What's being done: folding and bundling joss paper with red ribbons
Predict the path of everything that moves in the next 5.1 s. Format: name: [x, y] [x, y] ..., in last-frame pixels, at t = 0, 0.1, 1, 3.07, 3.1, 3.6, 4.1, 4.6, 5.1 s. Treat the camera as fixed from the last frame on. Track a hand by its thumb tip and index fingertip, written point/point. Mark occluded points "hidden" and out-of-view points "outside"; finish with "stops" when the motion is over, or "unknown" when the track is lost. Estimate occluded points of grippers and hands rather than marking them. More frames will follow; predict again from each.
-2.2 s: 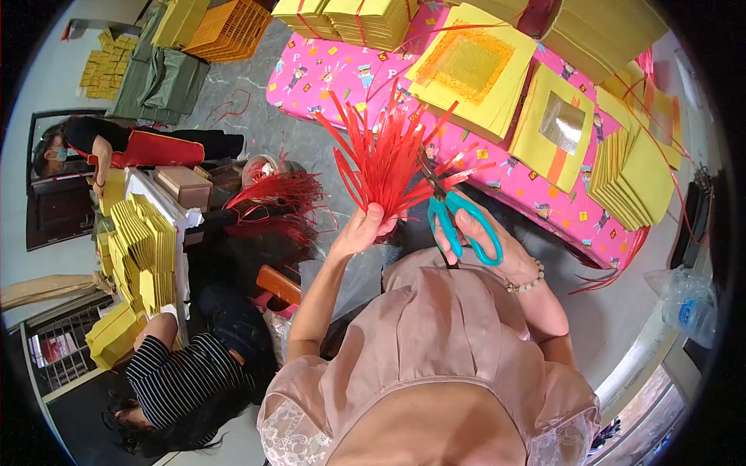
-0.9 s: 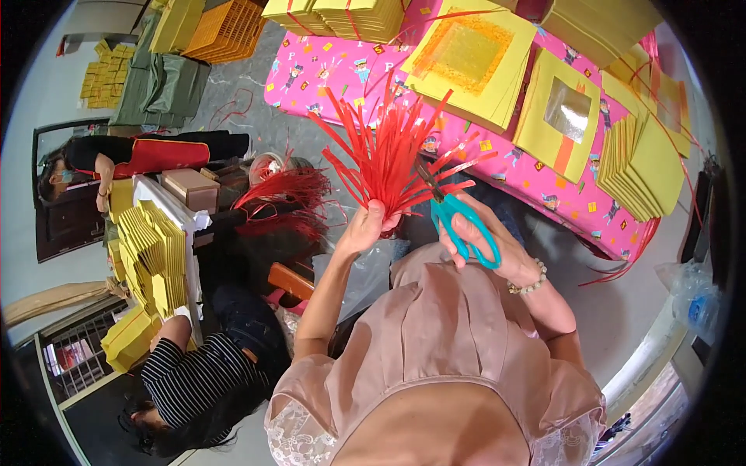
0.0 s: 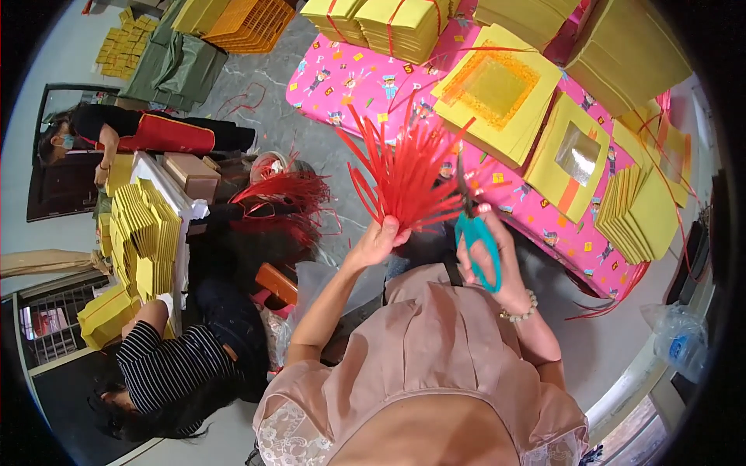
teal-handled scissors: [473, 233] [492, 210] [501, 92] [508, 101] stops
bundle of red ribbons: [403, 181] [394, 172] [364, 164] [309, 156] [309, 156] [312, 160] [323, 156] [299, 173] [264, 160]
bundle of red ribbons: hidden hidden hidden hidden hidden hidden hidden [405, 98] outside
left hand: [388, 215]/[414, 227] [382, 208]/[410, 223] [356, 201]/[393, 208] [273, 121]/[294, 102] [273, 120]/[293, 101] [286, 132]/[294, 113] [306, 116]/[307, 104] [290, 128]/[304, 101] [211, 109]/[239, 87]
right hand: [463, 242]/[468, 237] [486, 212]/[486, 214] [504, 104]/[524, 97] [328, 177]/[330, 179] [330, 176]/[333, 180] [338, 152]/[324, 154] [338, 159]/[331, 158] [390, 68]/[395, 89] outside

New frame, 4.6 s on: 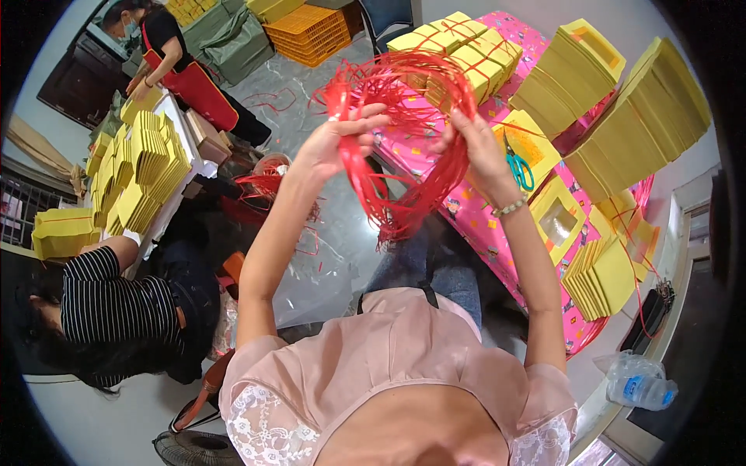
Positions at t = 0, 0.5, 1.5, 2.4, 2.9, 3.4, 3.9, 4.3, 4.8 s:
bundle of red ribbons: [353, 157] [331, 134] [357, 55] [320, 46] [324, 40] [393, 4] [407, 37] [392, 38] [403, 65]
bundle of red ribbons: [457, 134] [529, 83] [521, 134] [436, 199] [436, 134] [445, 113] [499, 99] [555, 137] [633, 6]
left hand: [368, 119]/[382, 107] [309, 73]/[338, 71] outside outside outside outside outside outside [405, 16]/[433, 40]
right hand: [456, 110]/[452, 126] [533, 66]/[536, 82] [591, 161]/[578, 165] [532, 360]/[531, 362] [553, 289]/[559, 287] [389, 18]/[405, 11] [510, 91]/[518, 117] [635, 148]/[626, 168] unknown

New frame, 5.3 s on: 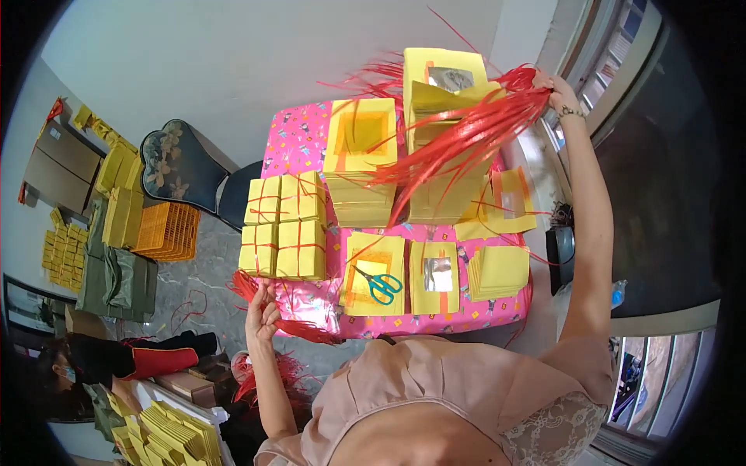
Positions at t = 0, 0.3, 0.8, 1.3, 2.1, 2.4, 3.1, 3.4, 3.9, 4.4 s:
bundle of red ribbons: [280, 320] [296, 312] [405, 233] [452, 224] [456, 229] [457, 237] [391, 252] [276, 280] [199, 351] [221, 363]
bundle of red ribbons: [507, 105] [540, 172] [500, 219] [458, 206] [461, 218] [474, 239] [499, 205] stops
left hand: [256, 287]/[265, 281] [278, 268]/[290, 264] [439, 248]/[441, 242] [481, 259]/[483, 262] [478, 245]/[482, 250] [478, 250]/[476, 258] [397, 245]/[417, 250] [260, 257]/[276, 247] [159, 369]/[175, 340] [234, 364]/[235, 352]
right hand: [537, 69]/[546, 74] [548, 129]/[548, 128] [510, 193]/[510, 198] [488, 188]/[469, 194] [460, 292]/[459, 286] [486, 287]/[479, 296] [426, 304]/[433, 266] [316, 323]/[320, 324] [205, 352]/[225, 356] [213, 358]/[219, 362]

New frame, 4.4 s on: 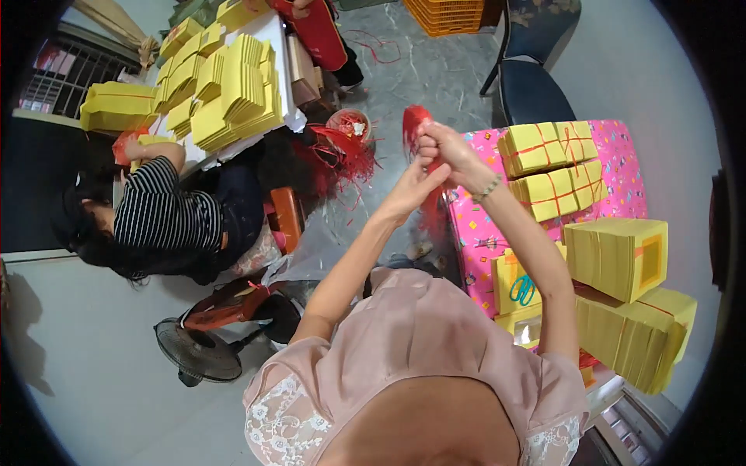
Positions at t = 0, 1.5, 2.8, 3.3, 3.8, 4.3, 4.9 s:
bundle of red ribbons: [420, 134] [437, 138] [434, 144] [453, 159] [452, 187] [469, 214] [464, 219]
left hand: [444, 162]/[443, 152] [429, 136]/[433, 144] [427, 160]/[419, 155] [447, 166]/[453, 155] [453, 160]/[446, 169] [466, 180]/[458, 194] [461, 168]/[443, 178]
right hand: [421, 121]/[422, 133] [439, 105]/[425, 124] [445, 154]/[433, 155] [420, 183]/[419, 163] [444, 194]/[440, 187] [473, 235]/[471, 232] [471, 250]/[473, 241]

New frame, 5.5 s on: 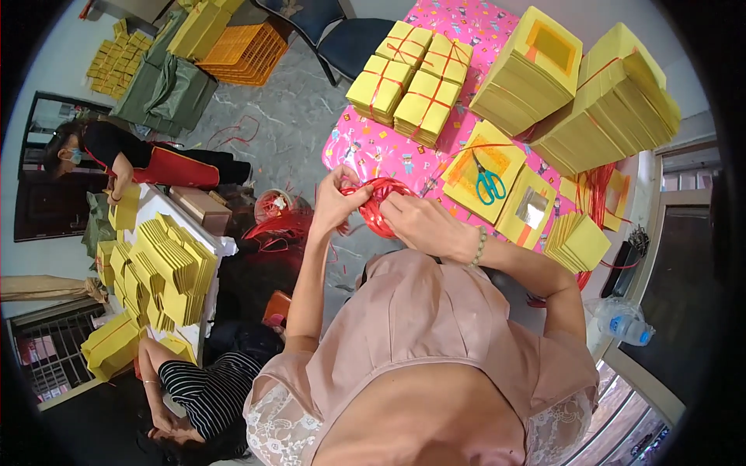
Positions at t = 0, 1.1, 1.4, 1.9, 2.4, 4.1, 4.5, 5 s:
teal-handled scissors: [487, 182] [487, 182] [479, 182] [478, 185] [417, 190] [378, 165] stops
bundle of red ribbons: [379, 204] [414, 26] [413, 60] stops
left hand: [371, 190]/[355, 184] [386, 10]/[384, 18] [412, 63]/[392, 53] [418, 132]/[410, 124] [415, 188]/[420, 196] [537, 231]/[545, 204] [562, 248]/[568, 219] [554, 254]/[560, 229]
right hand: [395, 221]/[398, 216] [514, 150]/[517, 144] [480, 197]/[492, 189] [481, 200]/[490, 194] [432, 208]/[439, 198] [594, 252]/[608, 248] [581, 239]/[593, 233] [574, 245]/[585, 236]

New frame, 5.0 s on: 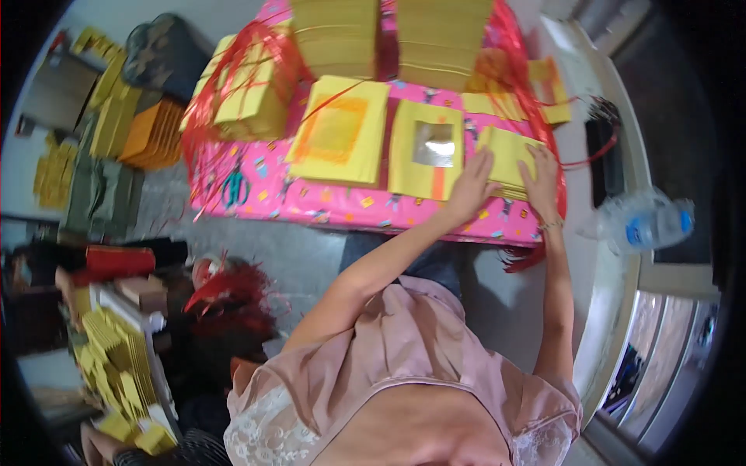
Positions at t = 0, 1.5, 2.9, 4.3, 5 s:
stack of folded yellow joss paper: [508, 163] [511, 144] stops
left hand: [499, 188]/[489, 152] [302, 132]/[299, 126] [308, 149]/[297, 141] [335, 187]/[300, 155] [336, 189]/[300, 153]
right hand: [521, 164]/[530, 146] [363, 90]/[364, 87] [380, 84]/[386, 77] [357, 90]/[363, 84] [341, 90]/[341, 81]

